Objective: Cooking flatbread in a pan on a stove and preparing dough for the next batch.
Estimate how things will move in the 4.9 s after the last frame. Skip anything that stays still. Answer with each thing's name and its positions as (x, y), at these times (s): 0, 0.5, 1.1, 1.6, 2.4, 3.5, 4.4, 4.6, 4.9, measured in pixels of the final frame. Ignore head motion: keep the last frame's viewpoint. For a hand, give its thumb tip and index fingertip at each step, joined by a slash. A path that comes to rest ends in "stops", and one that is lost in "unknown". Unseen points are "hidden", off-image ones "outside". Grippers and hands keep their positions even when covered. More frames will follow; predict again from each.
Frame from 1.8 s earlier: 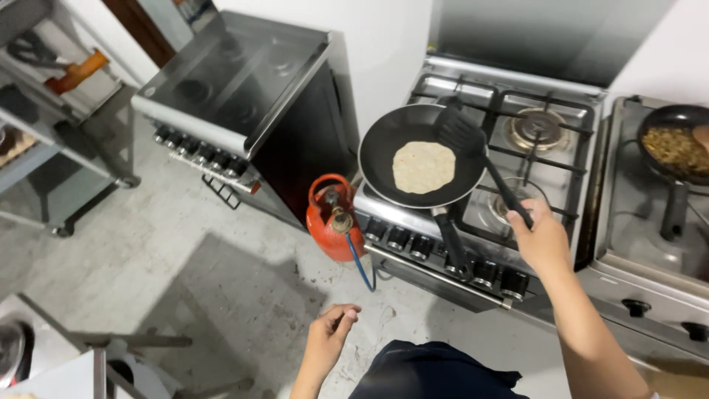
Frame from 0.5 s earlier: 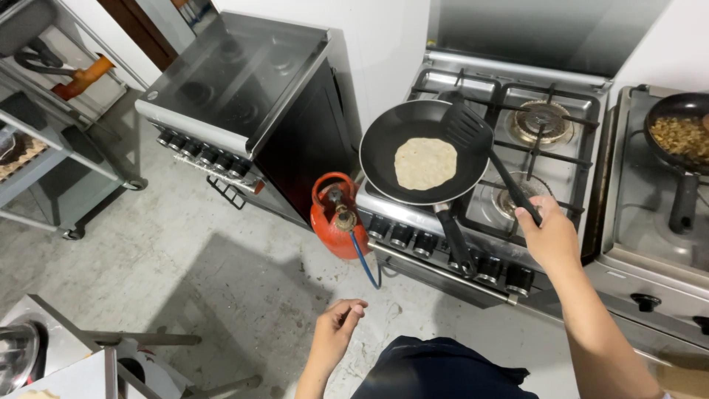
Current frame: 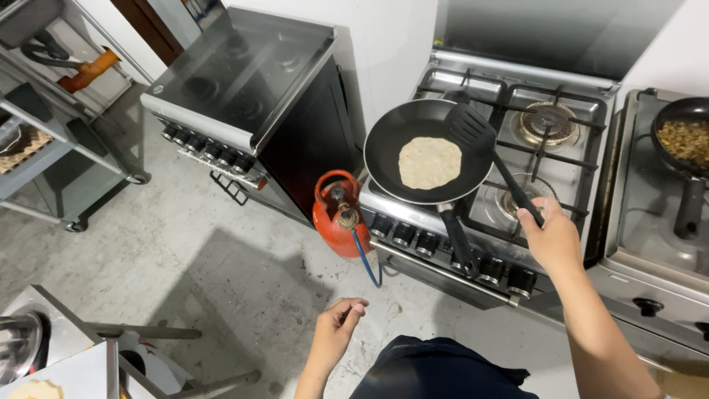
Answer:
black slotted spatula: (491, 152) (490, 152) (478, 165) (473, 152) (488, 144) (458, 157) (488, 142) stops
pale round flatbread: (430, 163) (430, 163) (430, 163) (430, 163) (430, 163) (428, 154) (436, 148) stops
right hand: (520, 212)/(537, 202) (520, 212)/(535, 204) (509, 199)/(516, 184) (496, 184)/(504, 170) (517, 179)/(524, 166) (487, 187)/(490, 174) (521, 179)/(527, 166) stops

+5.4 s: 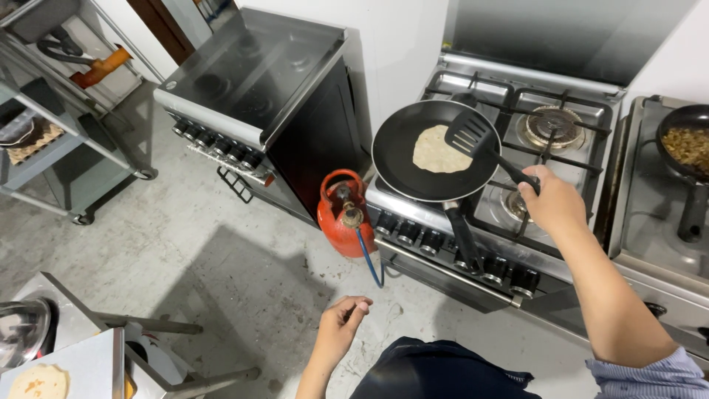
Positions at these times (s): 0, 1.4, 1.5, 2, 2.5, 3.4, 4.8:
black slotted spatula: (489, 151) (495, 152) (494, 153) (477, 169) (483, 154) (507, 145) (501, 149)
right hand: (522, 185)/(527, 173) (527, 186)/(533, 173) (526, 187)/(532, 173) (514, 192)/(515, 182) (517, 185)/(519, 174) (533, 179)/(538, 167) (529, 179)/(532, 168)

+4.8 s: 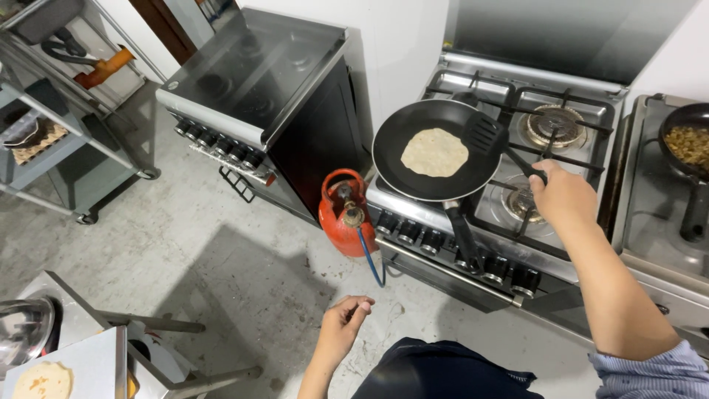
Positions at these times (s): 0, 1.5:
black slotted spatula: (504, 149) (479, 144)
pale round flatbread: (434, 153) (442, 110)
right hand: (532, 178)/(536, 168) (493, 176)/(496, 156)

